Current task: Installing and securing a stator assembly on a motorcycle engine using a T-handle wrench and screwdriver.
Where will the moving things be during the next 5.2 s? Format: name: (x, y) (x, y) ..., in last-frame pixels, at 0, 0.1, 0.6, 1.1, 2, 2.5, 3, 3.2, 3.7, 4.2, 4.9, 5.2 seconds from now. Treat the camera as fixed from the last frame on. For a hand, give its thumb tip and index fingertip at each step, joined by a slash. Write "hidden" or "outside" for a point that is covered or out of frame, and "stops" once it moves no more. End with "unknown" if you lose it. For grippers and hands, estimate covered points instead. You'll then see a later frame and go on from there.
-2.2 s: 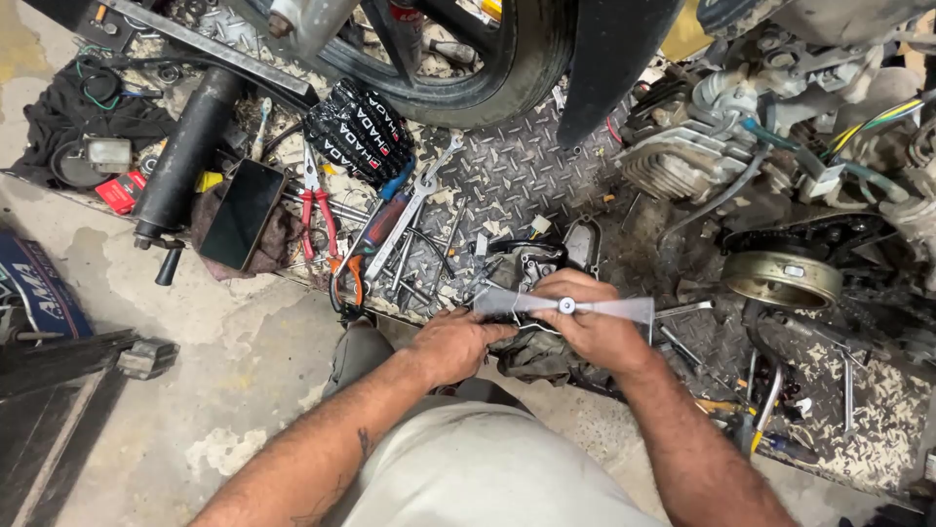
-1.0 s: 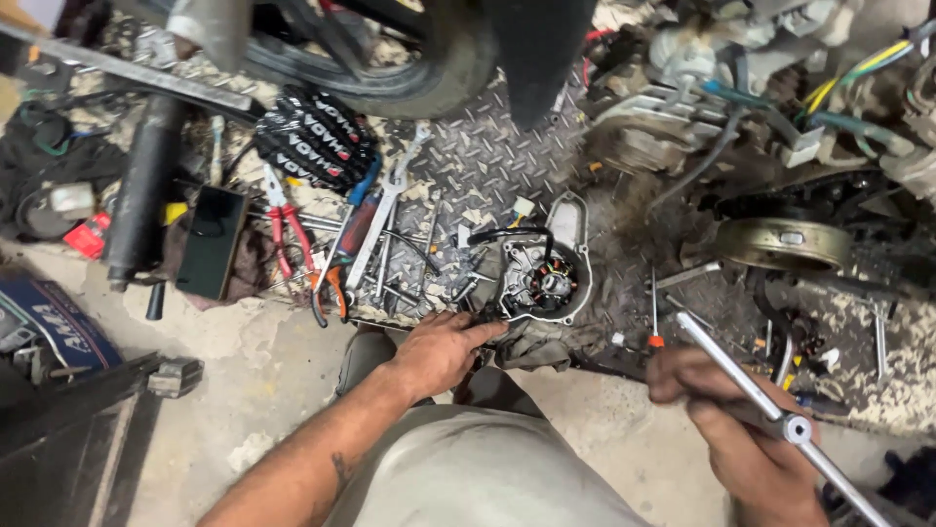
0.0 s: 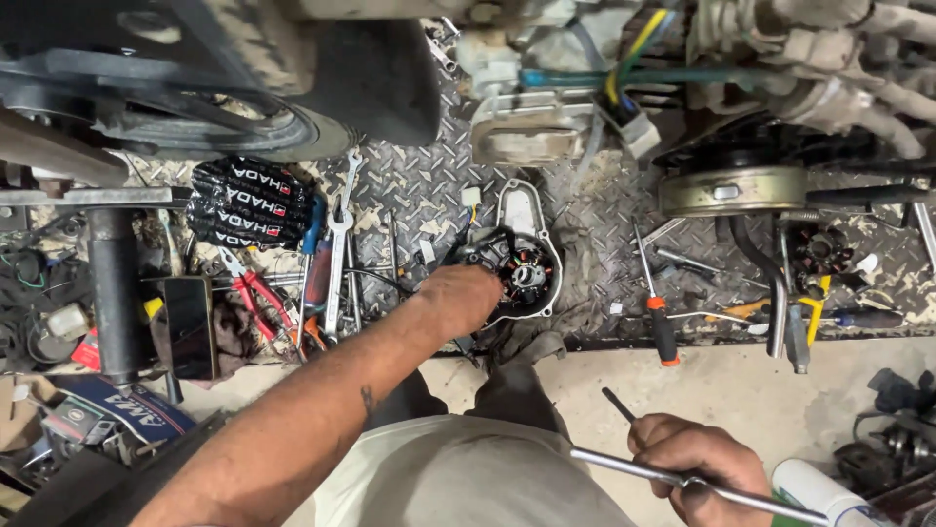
T-handle socket wrench: (676, 465) (682, 468) (730, 483) (656, 451) (638, 383) (646, 374) (635, 337) (621, 312) (601, 270) stops
stator coil with wiring: (524, 274) (524, 276) (530, 277) (516, 278) (524, 275) (524, 273) (515, 255) (519, 255) (513, 251) (516, 254) (517, 251) (523, 257)
left hand: (455, 302)/(470, 320) (458, 305)/(473, 320) (470, 305)/(488, 310) (452, 307)/(485, 297) (522, 291)/(542, 262) (514, 304)/(536, 255) (499, 277)/(512, 237) (500, 274)/(516, 236) (496, 269)/(517, 232) (494, 270)/(507, 234) (500, 273)/(498, 238) (501, 275)/(511, 241)
right hand: (693, 494)/(646, 468) (701, 497)/(652, 473) (750, 505)/(703, 484) (638, 434)/(625, 450) (616, 343)/(614, 325) (600, 347)/(593, 331) (604, 310)/(603, 294) (595, 296)/(602, 275) (595, 278)/(598, 234) (521, 328)/(509, 308) (519, 326)/(508, 303) (523, 326)/(516, 300)

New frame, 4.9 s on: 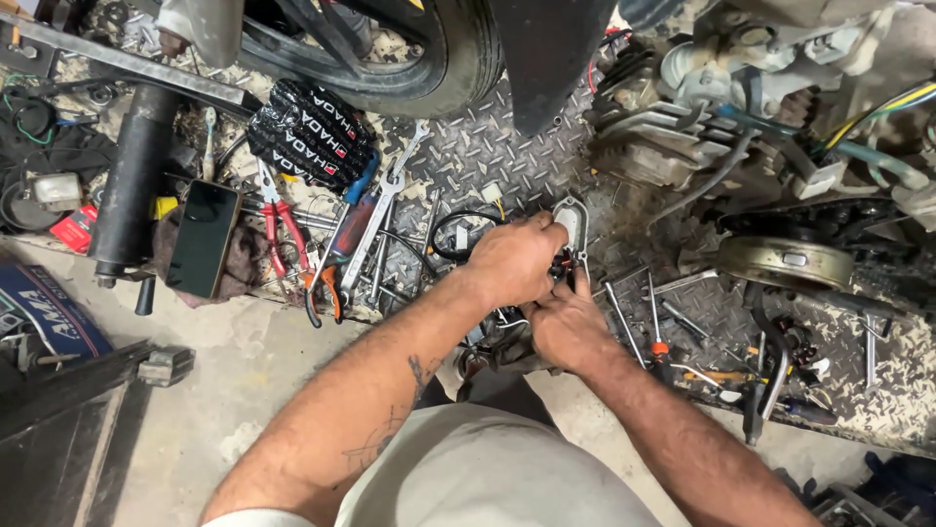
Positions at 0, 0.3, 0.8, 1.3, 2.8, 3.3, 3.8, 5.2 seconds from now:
stator coil with wiring: (560, 265) (563, 273) (566, 279) (566, 281) (545, 286) stops
left hand: (546, 279)/(552, 248) (546, 282)/(563, 253) (551, 278)/(564, 256) (550, 277)/(551, 269) (513, 260)/(516, 252) (513, 259)/(517, 256) (513, 256)/(520, 257) (523, 264)/(525, 259)
right hand: (538, 334)/(530, 311) (537, 336)/(534, 311) (535, 336)/(538, 326) (579, 312)/(579, 285) (546, 311)/(554, 258) (543, 320)/(549, 258) (547, 323)/(551, 261) (547, 315)/(557, 262)

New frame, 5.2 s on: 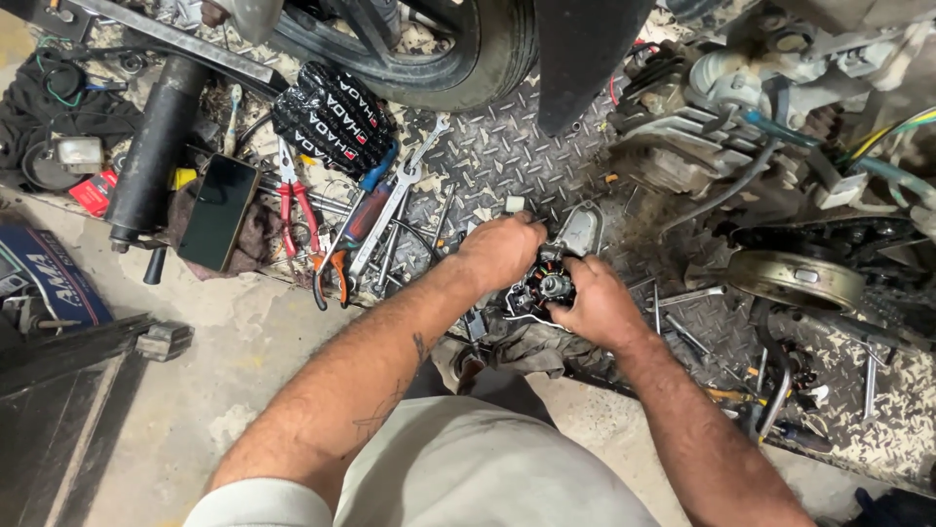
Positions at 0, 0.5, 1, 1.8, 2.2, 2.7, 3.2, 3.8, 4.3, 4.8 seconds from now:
left hand: (530, 258)/(533, 255) (528, 262)/(530, 255) (530, 263)/(540, 254) (527, 261)/(540, 257) (522, 253)/(526, 254) (531, 267)/(534, 262) (537, 271)/(540, 267) (528, 300)/(526, 276) stops
right hand: (550, 313)/(564, 261) (547, 312)/(564, 268) (550, 311)/(558, 270) (544, 309)/(563, 268) (545, 308)/(561, 269) (544, 304)/(564, 271) (561, 317)/(559, 271) (568, 313)/(561, 270) stops

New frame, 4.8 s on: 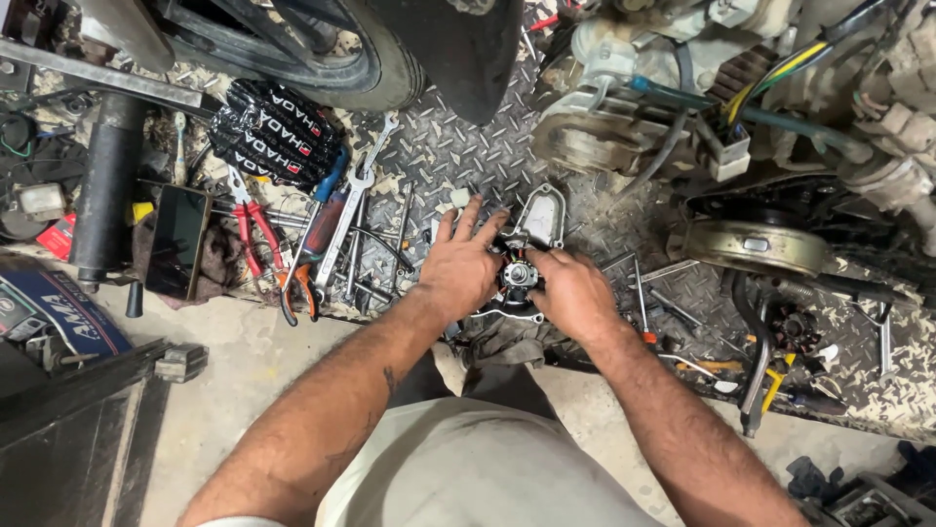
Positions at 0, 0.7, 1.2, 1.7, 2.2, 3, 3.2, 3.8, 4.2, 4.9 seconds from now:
stator coil with wiring: (516, 274) (515, 273) (510, 274) (503, 280) (502, 283) (496, 286) (498, 283) (506, 277) (509, 274) (516, 271)
left hand: (491, 293)/(491, 274) (489, 282)/(490, 269) (457, 265)/(464, 243) (480, 338)/(475, 294) (477, 325)/(470, 294) (467, 329)/(463, 295) (468, 330)/(462, 294) (472, 331)/(464, 292) (474, 329)/(469, 298) (459, 322)/(454, 289)
right hand: (533, 300)/(525, 254) (529, 302)/(527, 262) (545, 286)/(546, 258) (527, 307)/(488, 263) (530, 312)/(486, 266) (533, 303)/(474, 276) (531, 304)/(481, 267) (524, 289)/(509, 257) (530, 290)/(513, 260) (531, 293)/(526, 262)

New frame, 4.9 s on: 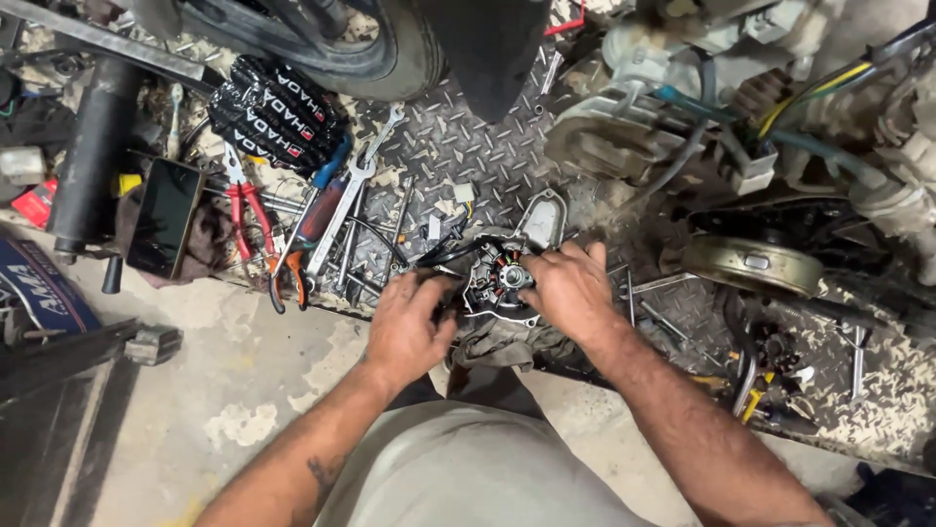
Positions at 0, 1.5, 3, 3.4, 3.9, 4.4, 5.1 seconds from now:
grey rag: (494, 343) (520, 344) (518, 340) (517, 341) (518, 341) (521, 342) (518, 352)
left hand: (454, 323)/(451, 289) (493, 352)/(509, 347) (495, 348)/(504, 348) (493, 349)/(504, 348) (494, 345)/(500, 345) (497, 340)/(507, 338) (490, 371)/(508, 350)

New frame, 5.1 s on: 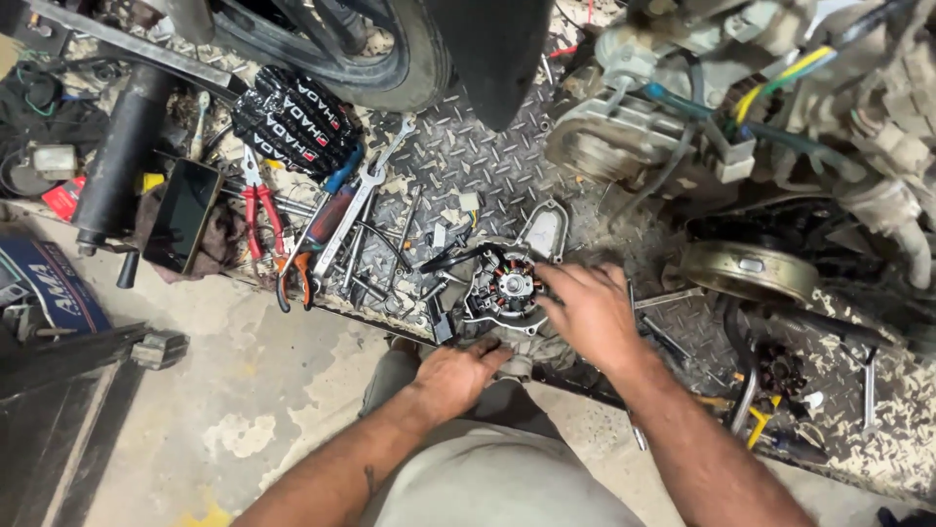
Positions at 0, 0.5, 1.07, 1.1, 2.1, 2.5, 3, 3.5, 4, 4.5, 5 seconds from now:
grey rag: (518, 356) (518, 362) (512, 362) (512, 363) (498, 362) (509, 371) (506, 369) (514, 370) (510, 375) (521, 371) (512, 367)
left hand: (489, 375)/(508, 355) (510, 379)/(517, 366) (481, 371)/(493, 352) (479, 368)/(492, 354) (466, 370)/(473, 363) (495, 369)/(510, 381) (489, 375)/(502, 353) (513, 385)/(525, 363) (513, 351)/(516, 357) (504, 344)/(503, 350) (518, 385)/(522, 369)
right hand: (537, 303)/(532, 268) (520, 380)/(520, 364) (573, 418)/(571, 401) (581, 421)/(578, 404) (637, 392)/(651, 388) (622, 367)/(630, 350) (622, 360)/(629, 359) (518, 390)/(521, 383) (519, 423)/(531, 359) (551, 379)/(549, 363) (516, 354)/(518, 354)

